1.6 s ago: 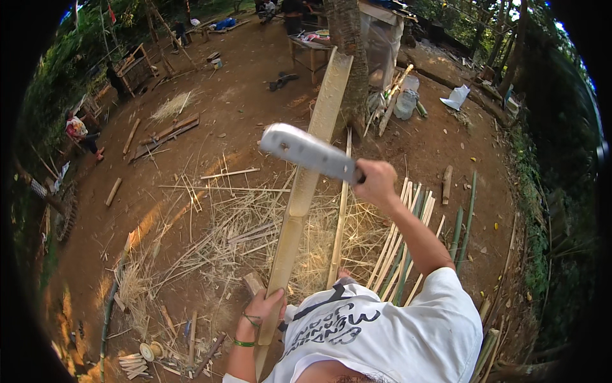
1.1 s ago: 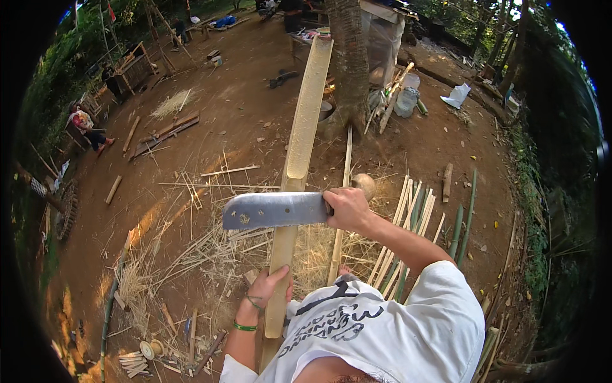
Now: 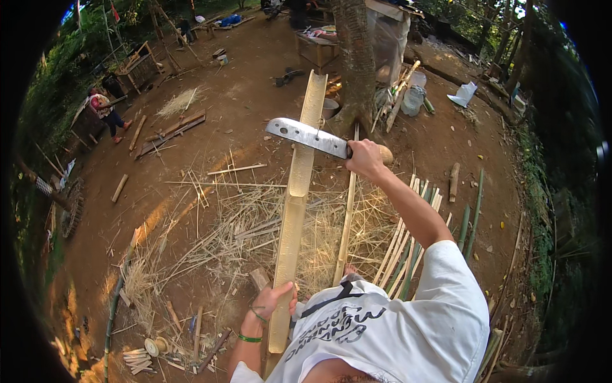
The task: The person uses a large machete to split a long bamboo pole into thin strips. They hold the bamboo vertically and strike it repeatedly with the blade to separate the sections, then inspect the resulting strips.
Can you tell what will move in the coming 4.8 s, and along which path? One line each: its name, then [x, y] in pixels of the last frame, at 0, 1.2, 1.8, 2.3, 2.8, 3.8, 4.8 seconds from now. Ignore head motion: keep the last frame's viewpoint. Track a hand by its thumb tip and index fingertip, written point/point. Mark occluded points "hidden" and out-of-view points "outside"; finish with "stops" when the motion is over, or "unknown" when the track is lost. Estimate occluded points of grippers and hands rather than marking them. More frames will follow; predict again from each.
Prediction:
machete with perforated blade: [318, 141] [314, 135] [349, 98] [366, 139] [358, 190] [281, 249] [264, 277]
long split bamboo half with dark skin: [295, 206] [289, 201] [301, 218] [188, 137] [127, 228] [227, 279] [249, 285]
left hand: [291, 283]/[294, 295] [285, 305]/[288, 314] [282, 325]/[283, 332] [205, 238]/[203, 249] [34, 195]/[54, 179] [277, 260]/[246, 235] [247, 355]/[203, 334]
right hand: [344, 164]/[348, 159] [352, 164]/[354, 157] [385, 127]/[386, 119] [369, 171]/[372, 173] [363, 219]/[366, 223] [304, 276]/[312, 276] [306, 296]/[310, 291]

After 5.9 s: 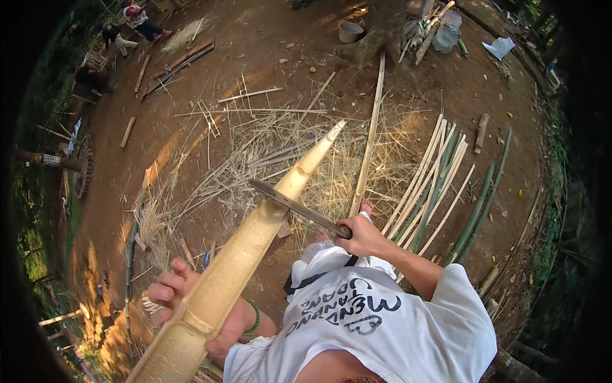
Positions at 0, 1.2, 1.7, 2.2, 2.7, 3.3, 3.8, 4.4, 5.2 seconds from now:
machete with perforated blade: [304, 211] [294, 186] [313, 176] [347, 136] [334, 136] [344, 133] [364, 151] [404, 197] [305, 156]
long split bamboo half with dark skin: [256, 233] [273, 192] [304, 156] [316, 140] [312, 141] [309, 154] [302, 164] [266, 160] [180, 235]
left hand: [200, 346]/[147, 307] [155, 331]/[155, 291] [154, 346]/[145, 302] [127, 339]/[127, 280] [134, 244]/[146, 212] [168, 172]/[176, 163] [140, 212]/[150, 199] [104, 232]/[120, 251] [118, 299]/[112, 251]
right hand: [339, 241]/[341, 235] [320, 211]/[322, 209] [339, 188]/[341, 188] [353, 154]/[358, 158] [347, 153]/[350, 155] [354, 144]/[357, 145] [366, 157]/[370, 161] [406, 209]/[410, 213] [285, 157]/[282, 158]

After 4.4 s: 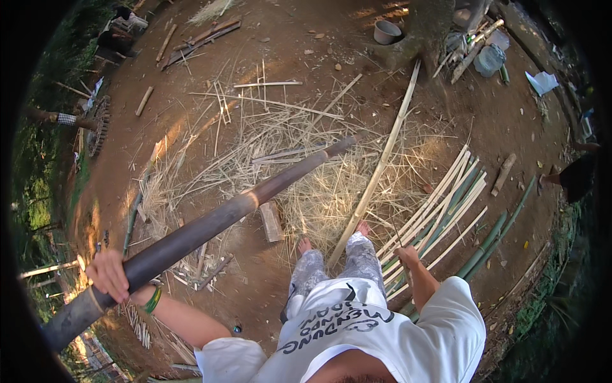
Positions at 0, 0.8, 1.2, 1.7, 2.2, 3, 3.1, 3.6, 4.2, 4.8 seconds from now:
machete with perforated blade: [399, 238] [294, 188] [286, 181] [268, 134] [364, 208] [264, 184] [246, 178] [203, 159] [246, 119] [286, 199]
long split bamboo half with dark skin: [239, 206] [186, 221] [194, 230] [169, 236] [200, 210] [172, 208] [173, 211] [190, 198] [204, 128] [207, 125]
left hand: [89, 277]/[103, 289] [105, 304]/[99, 271] [92, 341]/[84, 308] [111, 346]/[105, 332] [139, 290]/[135, 281] [108, 294]/[109, 277] [110, 297]/[111, 279] [111, 293]/[111, 281] [151, 180]/[156, 173] [155, 173]/[168, 175]
right hand: [396, 252]/[400, 257] [272, 185]/[271, 184] [257, 190]/[260, 190] [248, 157]/[252, 156] [346, 228]/[347, 230] [255, 207]/[258, 203] [235, 196]/[239, 194] [187, 175]/[190, 175] [246, 142]/[247, 144] [291, 300]/[290, 300]

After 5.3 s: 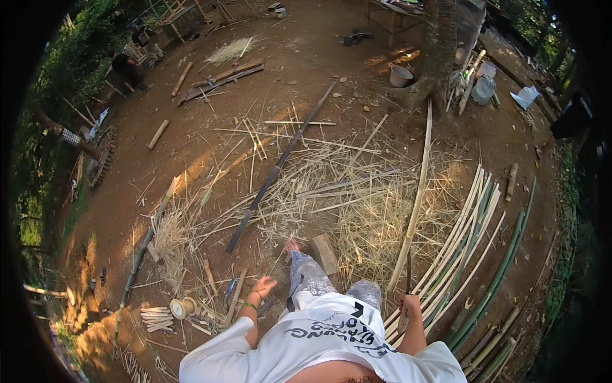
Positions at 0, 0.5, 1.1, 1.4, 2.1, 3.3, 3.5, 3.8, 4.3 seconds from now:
machete with perforated blade: [408, 273] [417, 289] [427, 310] [422, 305] [430, 287] [461, 298] [464, 297] [449, 298] [455, 296]
split bamboo half with pale interior: [419, 196] [419, 196] [419, 196] [419, 196] [419, 196] [386, 248] [374, 246] [358, 219] [363, 167]
left hand: [277, 282]/[270, 279] [271, 327]/[272, 332] [311, 326]/[307, 325] [305, 337]/[299, 338] [385, 288]/[375, 286] [332, 350]/[325, 348] [316, 347]/[314, 343] [302, 331]/[296, 322] [352, 301]/[325, 286]
right hand: [400, 297]/[400, 300] [409, 353]/[404, 358] [418, 329]/[418, 330] [414, 327]/[414, 328] [421, 303]/[422, 304] [451, 317]/[450, 317] [450, 319]/[449, 320] [434, 325]/[435, 324] [433, 332]/[437, 327]

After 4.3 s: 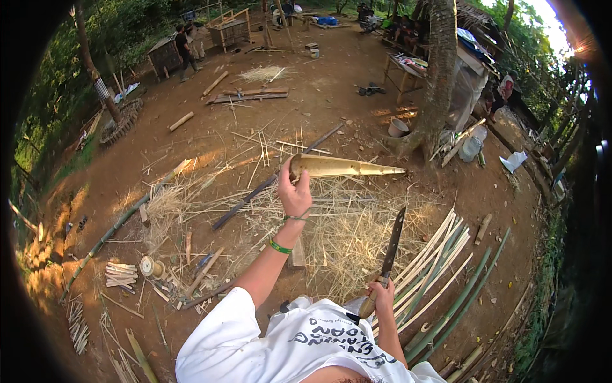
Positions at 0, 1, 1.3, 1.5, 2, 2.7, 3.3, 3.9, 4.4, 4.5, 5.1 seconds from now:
machete with perforated blade: [392, 249] [394, 175] [379, 165] [377, 165] [362, 173] [391, 195] [411, 197] [374, 198] [382, 185] [384, 182] [376, 189]
split bamboo half with pale interior: [339, 167] [376, 163] [374, 168] [376, 171] [373, 175] [385, 175] [393, 178] [365, 176] [378, 187] [381, 187] [387, 188]
left hand: [305, 170]/[293, 158] [367, 151]/[364, 148] [368, 159]/[369, 153] [369, 165]/[370, 159] [361, 171]/[360, 164] [368, 178]/[365, 171] [374, 183]/[372, 174] [348, 169]/[347, 158] [384, 189]/[374, 172] [383, 188]/[373, 173] [404, 204]/[387, 175]
right hand: [372, 282]/[376, 280] [382, 226]/[388, 230] [379, 218]/[387, 222] [378, 217]/[385, 216] [377, 218]/[382, 217] [394, 224]/[397, 224] [404, 216]/[407, 219] [377, 239]/[379, 238] [391, 246]/[398, 243] [394, 248]/[402, 243] [400, 256]/[411, 244]

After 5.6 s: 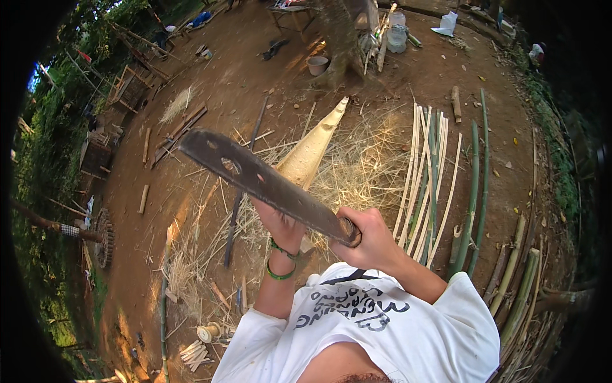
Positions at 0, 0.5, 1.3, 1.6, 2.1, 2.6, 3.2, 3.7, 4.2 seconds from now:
machete with perforated blade: [273, 189] [282, 193] [304, 159] [322, 157] [318, 144] [321, 151] [342, 128] [324, 120] [319, 122]
split bamboo half with pale interior: [311, 151] [323, 148] [306, 145] [305, 138] [309, 121] [313, 112] [301, 114] [293, 106] [296, 102]
left hand: [304, 189]/[272, 172] [305, 197]/[273, 181] [267, 201]/[244, 179] [254, 198]/[235, 177] [250, 187]/[229, 170] [245, 179]/[227, 166] [227, 182]/[216, 169] [215, 182]/[213, 162] [200, 164]/[199, 149]
right hand: [334, 243]/[341, 230] [344, 249]/[348, 238] [337, 207]/[345, 203] [338, 189]/[342, 189] [341, 177]/[344, 175] [353, 164]/[357, 163] [360, 157]/[364, 158] [340, 151]/[346, 150] [348, 139]/[351, 138]

